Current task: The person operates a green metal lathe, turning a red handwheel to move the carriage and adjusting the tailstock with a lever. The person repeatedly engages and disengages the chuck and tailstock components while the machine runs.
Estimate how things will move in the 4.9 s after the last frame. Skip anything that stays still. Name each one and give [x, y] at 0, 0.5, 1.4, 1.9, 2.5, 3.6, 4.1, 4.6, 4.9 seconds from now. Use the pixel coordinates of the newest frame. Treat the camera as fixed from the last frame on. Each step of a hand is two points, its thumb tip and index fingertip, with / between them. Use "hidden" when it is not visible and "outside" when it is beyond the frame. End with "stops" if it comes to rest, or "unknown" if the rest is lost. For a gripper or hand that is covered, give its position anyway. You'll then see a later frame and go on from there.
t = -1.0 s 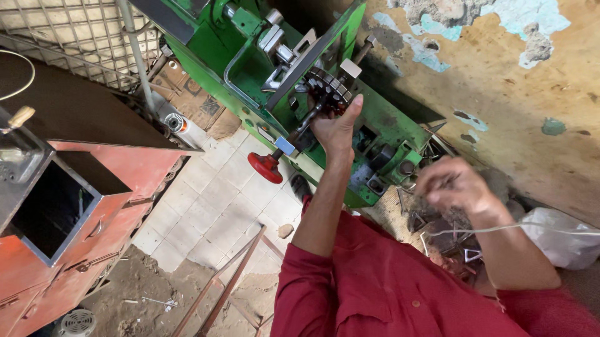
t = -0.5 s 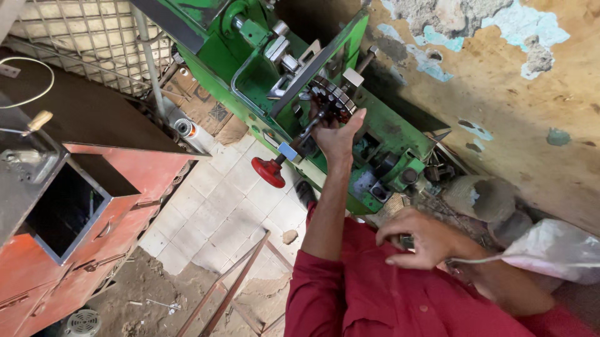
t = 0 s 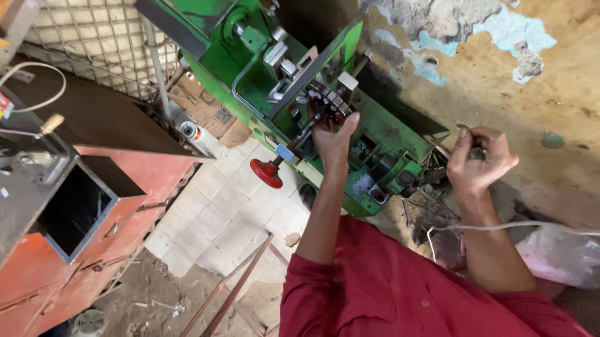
small dark metal part: [477, 150] [462, 160] [475, 156] [472, 160] [476, 158] hidden hidden [482, 171] [479, 159]
left hand: [356, 119]/[321, 102] [287, 179]/[278, 172] [281, 173]/[281, 168] [278, 173]/[273, 164] [290, 185]/[244, 164] [273, 169]/[265, 163] [271, 170]/[262, 164] [271, 165]/[261, 158] [275, 164]/[263, 157]
right hand: [465, 133]/[470, 138] [447, 142]/[457, 139] [460, 133]/[465, 137] [462, 145]/[463, 139] [466, 142]/[467, 138] unknown

